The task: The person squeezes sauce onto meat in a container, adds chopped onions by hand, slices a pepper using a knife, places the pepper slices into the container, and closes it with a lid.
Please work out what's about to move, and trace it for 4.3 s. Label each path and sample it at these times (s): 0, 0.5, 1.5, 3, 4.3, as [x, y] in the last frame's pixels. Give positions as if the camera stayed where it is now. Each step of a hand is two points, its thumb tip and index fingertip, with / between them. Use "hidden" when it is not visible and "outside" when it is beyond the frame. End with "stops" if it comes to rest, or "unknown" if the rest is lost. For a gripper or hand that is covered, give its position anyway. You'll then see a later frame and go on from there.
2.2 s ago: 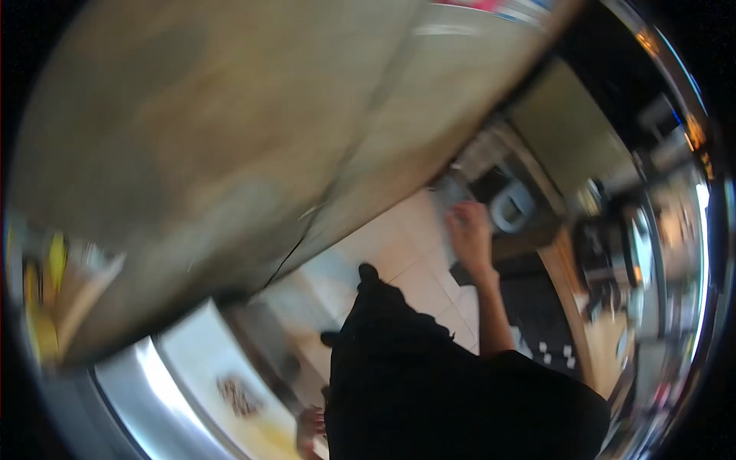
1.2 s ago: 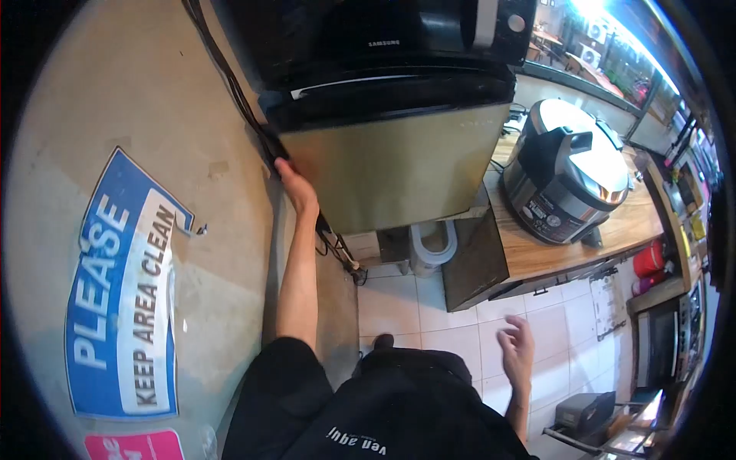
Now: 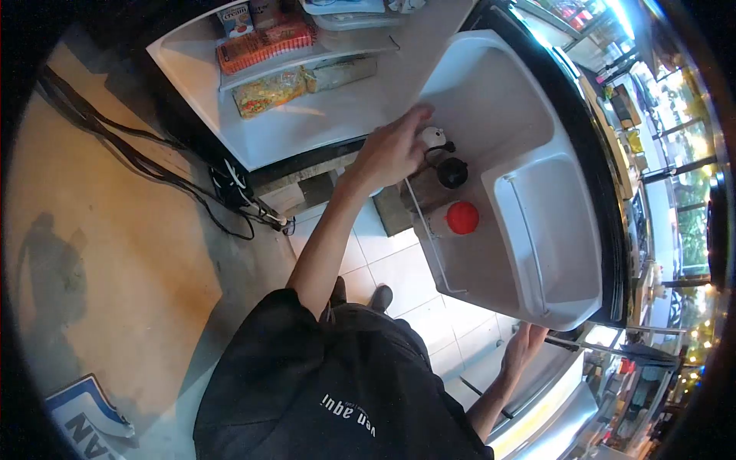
mini fridge door: [531, 190] [492, 186] hidden hidden hidden
sauce squeeze bottle with white cap: [428, 144] [406, 143] outside outside outside
left hand: [414, 145]/[426, 115] [419, 164]/[410, 119] [523, 436]/[534, 437] [522, 412]/[519, 408] [520, 407]/[517, 401]
right hand: [525, 311]/[540, 300] [521, 305]/[536, 294] outside outside outside

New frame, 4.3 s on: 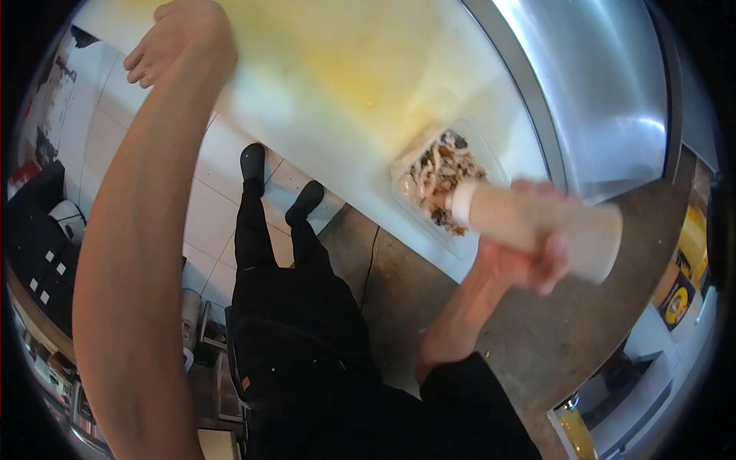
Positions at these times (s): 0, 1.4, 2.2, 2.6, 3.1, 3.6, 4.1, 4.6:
mini fridge door: hidden hidden hidden hidden hidden [195, 445] [195, 452] [172, 458]
sauce squeeze bottle with white cap: [538, 227] [518, 227] [539, 204] [551, 190] [497, 323] [323, 329] [216, 414] [236, 413]
left hand: [167, 51]/[151, 94] [168, 34]/[148, 64] [175, 32]/[145, 46] [170, 15]/[138, 46] [143, 88]/[164, 76] [262, 384]/[265, 376] [238, 438]/[233, 433] [249, 440]/[228, 434]
right hand: [561, 232]/[572, 181] [540, 240]/[547, 197] [553, 222]/[559, 189] [566, 207]/[572, 180] [527, 319]/[517, 299] [323, 312]/[296, 310] [201, 423]/[208, 421] [222, 411]/[233, 411]

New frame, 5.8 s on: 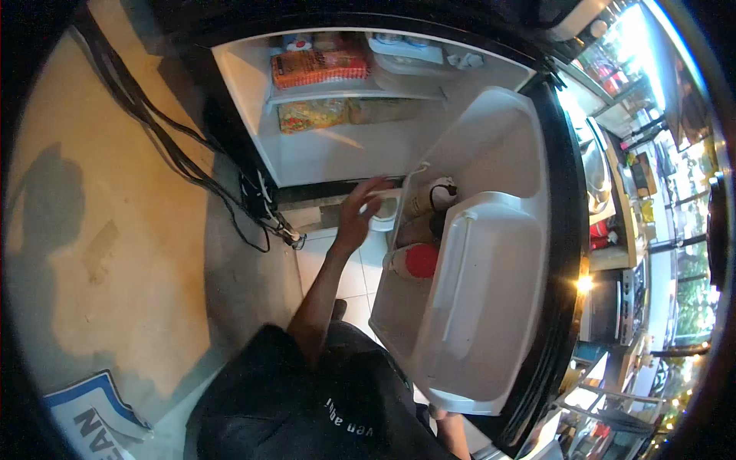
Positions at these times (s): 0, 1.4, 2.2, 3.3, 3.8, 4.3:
left hand: [382, 203]/[385, 185] [445, 422]/[443, 416] [474, 395]/[472, 391] outside outside outside
right hand: [441, 379]/[476, 352] outside outside outside outside outside

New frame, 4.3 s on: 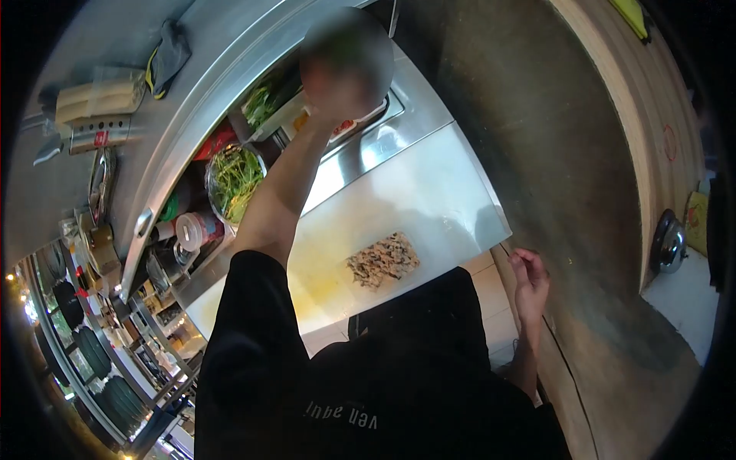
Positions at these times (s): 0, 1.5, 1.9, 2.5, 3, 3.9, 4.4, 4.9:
left hand: [359, 96]/[364, 91] [360, 288]/[368, 279] [351, 272]/[355, 266] [354, 282]/[361, 277] [340, 293]/[352, 279] [348, 294]/[350, 284] [363, 288]/[361, 275] [339, 292]/[334, 279]
right hand: [516, 256]/[515, 253] [365, 290]/[364, 277] [381, 271]/[377, 267] [397, 271]/[397, 262] [398, 274]/[393, 266] [397, 281]/[396, 275] [354, 94]/[349, 92] [353, 91]/[353, 87]

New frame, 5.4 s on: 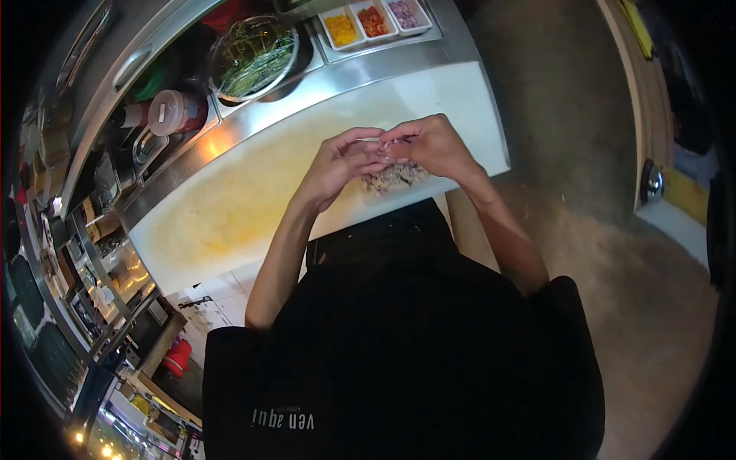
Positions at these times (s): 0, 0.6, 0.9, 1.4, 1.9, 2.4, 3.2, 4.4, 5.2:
handful of chopped red onion: [391, 147] [431, 151] [428, 162] [431, 169] hidden hidden hidden hidden hidden
left hand: [374, 150]/[381, 136] [369, 165]/[372, 159] [376, 179]/[380, 171] [384, 183]/[386, 176] [311, 106]/[311, 96] [344, 87]/[346, 87] [395, 110]/[394, 79] [80, 45]/[84, 31] [242, 191]/[251, 163]
right hand: [390, 148]/[386, 140] [428, 156]/[426, 148] [420, 164]/[420, 154] [436, 167]/[434, 160] [432, 188]/[431, 177] [453, 103]/[456, 102] [504, 96]/[513, 72] [452, 227]/[466, 215] [286, 219]/[292, 202]

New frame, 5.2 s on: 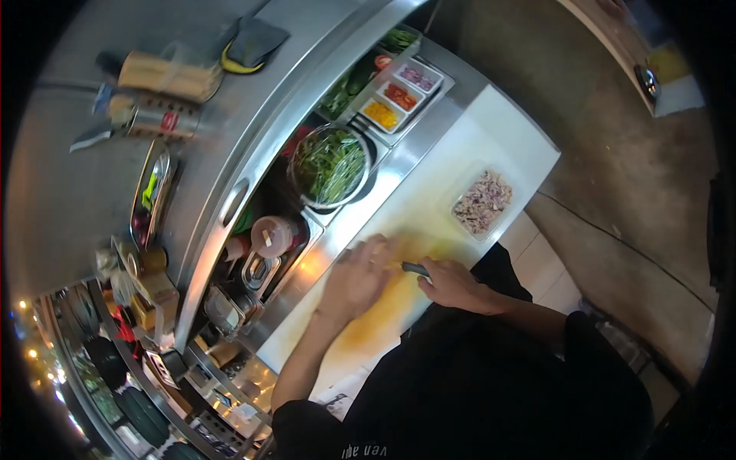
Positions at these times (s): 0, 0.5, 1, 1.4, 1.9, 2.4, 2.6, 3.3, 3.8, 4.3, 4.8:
kitchen knife with gray handle: [405, 267] [508, 220] [553, 179] [518, 223] [433, 289] [434, 281] [432, 285] [432, 286] [434, 289] [434, 286] [440, 288]
long green chili pepper: hidden hidden hidden [401, 258] [399, 306] [412, 296] [419, 291] [416, 290] stops
left hand: [391, 268]/[391, 243] [344, 75]/[334, 68] [349, 58]/[337, 51] [411, 254]/[405, 248] [395, 322]/[395, 311] [410, 305]/[412, 296] [418, 300]/[420, 293] [415, 299]/[419, 292] [427, 293]/[423, 290] [431, 292]/[429, 287] [430, 294]/[429, 288]
right hand: [426, 280]/[424, 265] [528, 226]/[530, 217] [568, 194]/[572, 200] [535, 239]/[538, 232] [454, 299]/[461, 293] [456, 291]/[465, 285] [454, 294]/[462, 288] [457, 295]/[466, 290] stops

